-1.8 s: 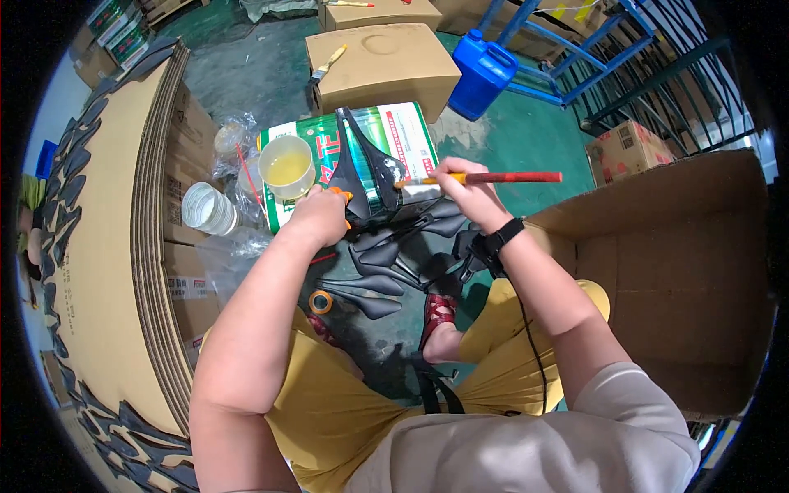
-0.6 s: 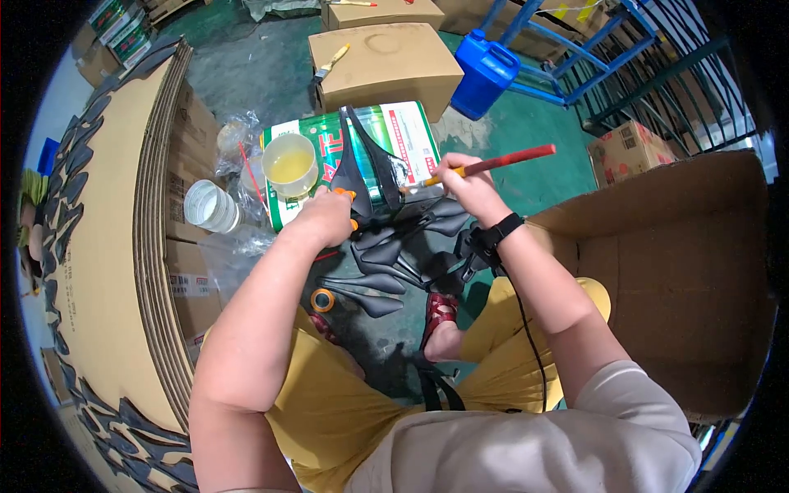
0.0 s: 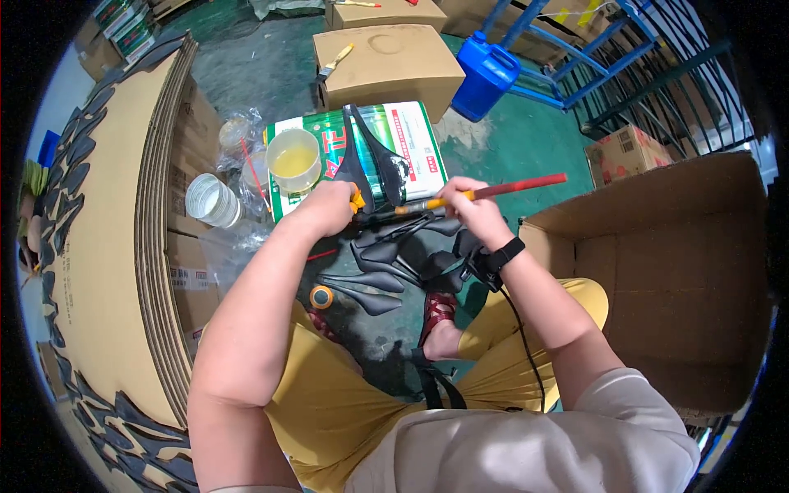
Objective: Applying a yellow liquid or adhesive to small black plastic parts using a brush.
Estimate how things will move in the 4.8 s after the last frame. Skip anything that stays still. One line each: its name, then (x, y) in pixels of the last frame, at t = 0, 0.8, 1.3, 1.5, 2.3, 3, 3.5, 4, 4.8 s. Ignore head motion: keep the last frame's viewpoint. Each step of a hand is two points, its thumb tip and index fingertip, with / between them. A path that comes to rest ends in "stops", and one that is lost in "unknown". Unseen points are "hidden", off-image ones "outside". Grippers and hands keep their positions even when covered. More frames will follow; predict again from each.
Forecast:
red-handled glue brush: (475, 195) (462, 167) (441, 228) (439, 192) (432, 203) (405, 193) (416, 177) (432, 192) (439, 167)
left hand: (348, 208)/(354, 198) (334, 258)/(333, 254) (335, 265)/(341, 254) (338, 266)/(346, 253) (344, 263)/(350, 247) (342, 263)/(347, 249) (338, 262)/(345, 249) (338, 258)/(346, 248) (342, 256)/(353, 238)
right hand: (446, 191)/(441, 199) (414, 166)/(414, 168) (415, 230)/(405, 230) (400, 198)/(394, 195) (392, 207)/(389, 202) (364, 196)/(363, 192) (374, 182)/(375, 180) (396, 192)/(392, 186) (401, 165)/(396, 167)

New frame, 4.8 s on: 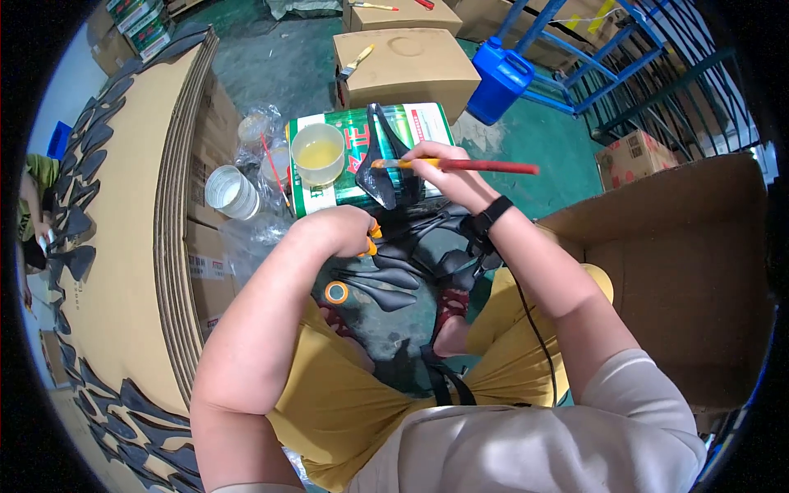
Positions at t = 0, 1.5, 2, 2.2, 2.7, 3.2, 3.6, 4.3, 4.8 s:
red-handled glue brush: (455, 165) (590, 122) (581, 110) (585, 107) (591, 94) (570, 88) (547, 78) (517, 74) (394, 112)
black V-shaped shoe piece: (383, 155) (378, 178) (388, 168) (394, 165) (374, 104) (87, 285) (146, 358) (170, 348) (176, 344)
left hand: (360, 249)/(370, 233) (373, 115)/(361, 106) (382, 100)/(373, 92) (400, 113)/(401, 97) (285, 50)/(285, 35) unknown
right hand: (419, 162)/(414, 165) (591, 108)/(571, 99) (590, 107)/(572, 94) (590, 101)/(575, 87) (600, 94)/(588, 77) (575, 81)/(557, 64) (556, 72)/(535, 57) (517, 63)/(495, 52) (374, 88)/(350, 94)

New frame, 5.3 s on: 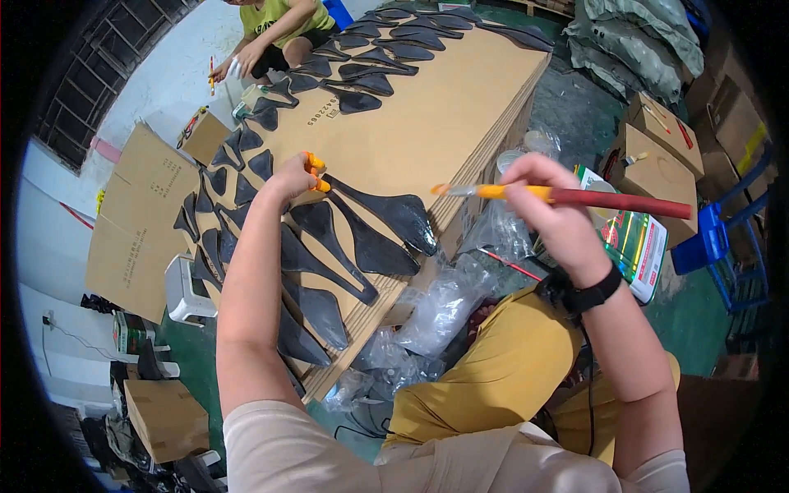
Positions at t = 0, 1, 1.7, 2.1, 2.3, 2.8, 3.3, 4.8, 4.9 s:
red-handled glue brush: (561, 196) (495, 201) (490, 207) (489, 209) (488, 209) (493, 203) (496, 211) (418, 336) (416, 331)
left hand: (311, 185)/(316, 168) (309, 187)/(314, 171) (310, 189)/(315, 174) (310, 187)/(314, 181) (310, 185)/(311, 185) (309, 181)/(311, 184) (309, 177)/(310, 181) (318, 182)/(321, 177) (316, 181)/(320, 177)
right hand: (511, 190)/(509, 189) (441, 203)/(444, 201) (441, 210)/(446, 210) (439, 210)/(445, 210) (439, 210)/(444, 210) (443, 204)/(447, 206) (434, 204)/(437, 207) (382, 315)/(375, 308) (381, 311)/(374, 304)

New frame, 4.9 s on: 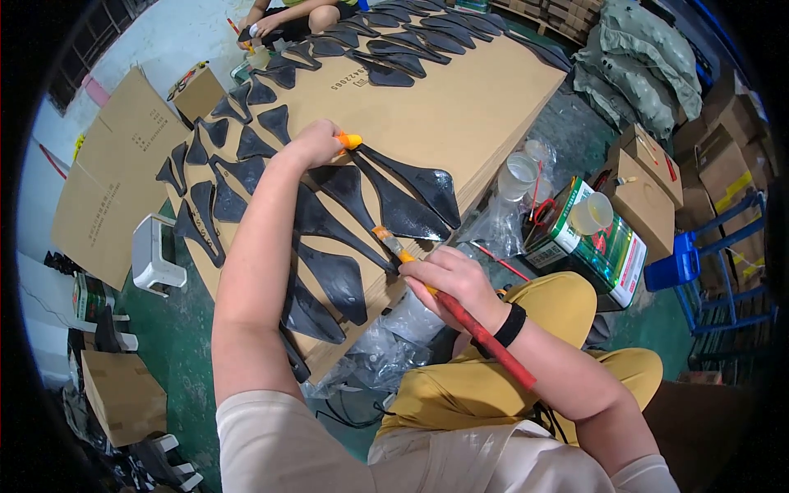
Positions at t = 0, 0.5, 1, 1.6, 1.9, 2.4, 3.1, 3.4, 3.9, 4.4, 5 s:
red-handled glue brush: (451, 304) (480, 292) (561, 232) (540, 261) (535, 260) (531, 259) (566, 208) (581, 201) (534, 173) (528, 173) (525, 168)
left hand: (337, 145)/(339, 143) (338, 144)/(338, 143) (339, 146)/(337, 147) (338, 148)/(335, 147) (338, 149)/(336, 150) (340, 150)/(336, 154) (338, 154)/(339, 151) (338, 155)/(339, 151) (333, 147)/(337, 148) (326, 135)/(330, 142) (321, 127)/(327, 137)
right hand: (413, 283)/(411, 273) (433, 275)/(429, 267) (527, 210)/(515, 215) (491, 243)/(497, 246) (479, 239)/(485, 238) (474, 242)/(481, 241) (514, 197)/(509, 201) (532, 191)/(526, 195) (478, 173)/(478, 180) (473, 170)/(471, 177) (472, 171)/(470, 179)

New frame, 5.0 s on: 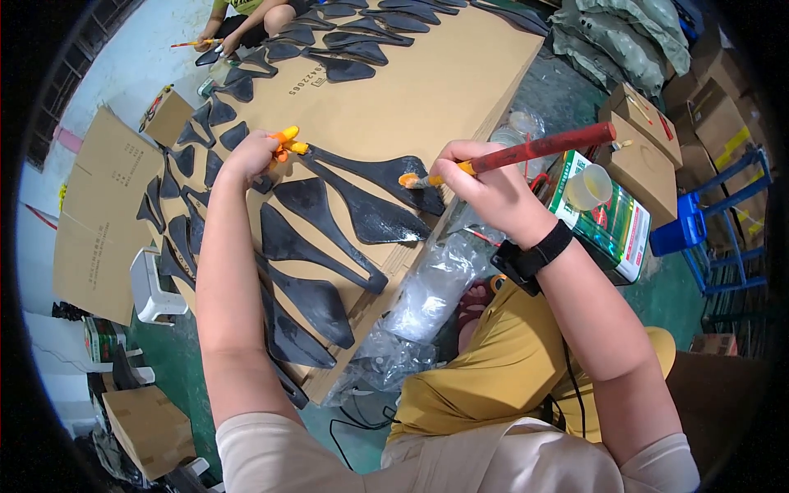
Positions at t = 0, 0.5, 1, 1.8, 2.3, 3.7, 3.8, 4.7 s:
red-handled glue brush: (505, 157) (512, 156) (514, 161) (706, 206) (726, 305) (724, 317) (727, 318) (720, 285)
black V-shaped shoe piece: hidden hidden hidden hidden hidden (678, 301) (687, 293) (684, 259)
left hand: (281, 139)/(291, 148) (243, 124)/(258, 118) (161, 241)/(201, 199) (366, 251)/(491, 218) (616, 259)/(611, 254) (670, 239)/(660, 255) (673, 220)/(668, 237) (671, 245)/(673, 224)
right hand: (443, 168)/(444, 176) (447, 164)/(445, 171) (449, 168)/(448, 165) (689, 161)/(678, 152) (738, 262)/(731, 266) (718, 313)/(718, 287) (716, 327)/(719, 289) (711, 250)/(712, 247)

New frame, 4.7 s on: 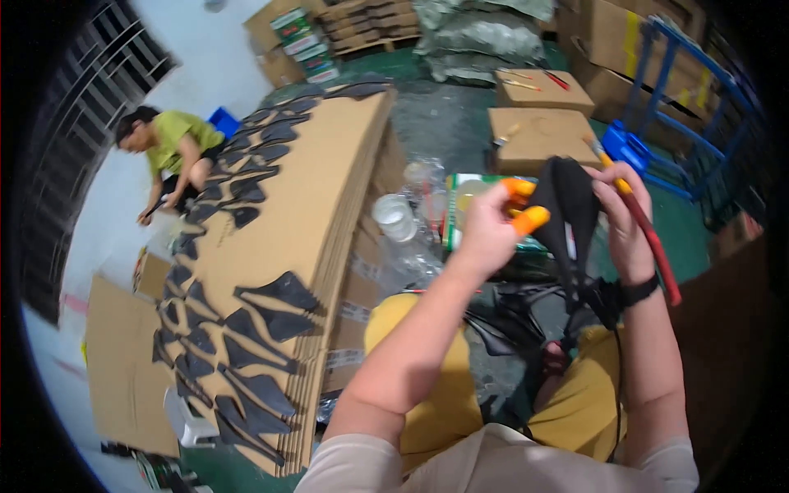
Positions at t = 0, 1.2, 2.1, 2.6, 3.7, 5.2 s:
red-handled glue brush: (639, 212) (560, 229) (580, 220) (544, 212) (524, 196) (496, 159)
black V-shaped shoe piece: (568, 219) (527, 189) (522, 206) (510, 208) (486, 200) (433, 180)
left hand: (544, 217)/(535, 193) (522, 214)/(509, 187) (503, 192)/(475, 159) (509, 206)/(503, 186) (487, 195)/(480, 173) (430, 189)/(430, 168)
right hand: (599, 185)/(600, 179) (536, 201)/(554, 198) (543, 190)/(549, 186) (529, 183)/(537, 181) (492, 174)/(503, 159) (477, 183)/(482, 186)

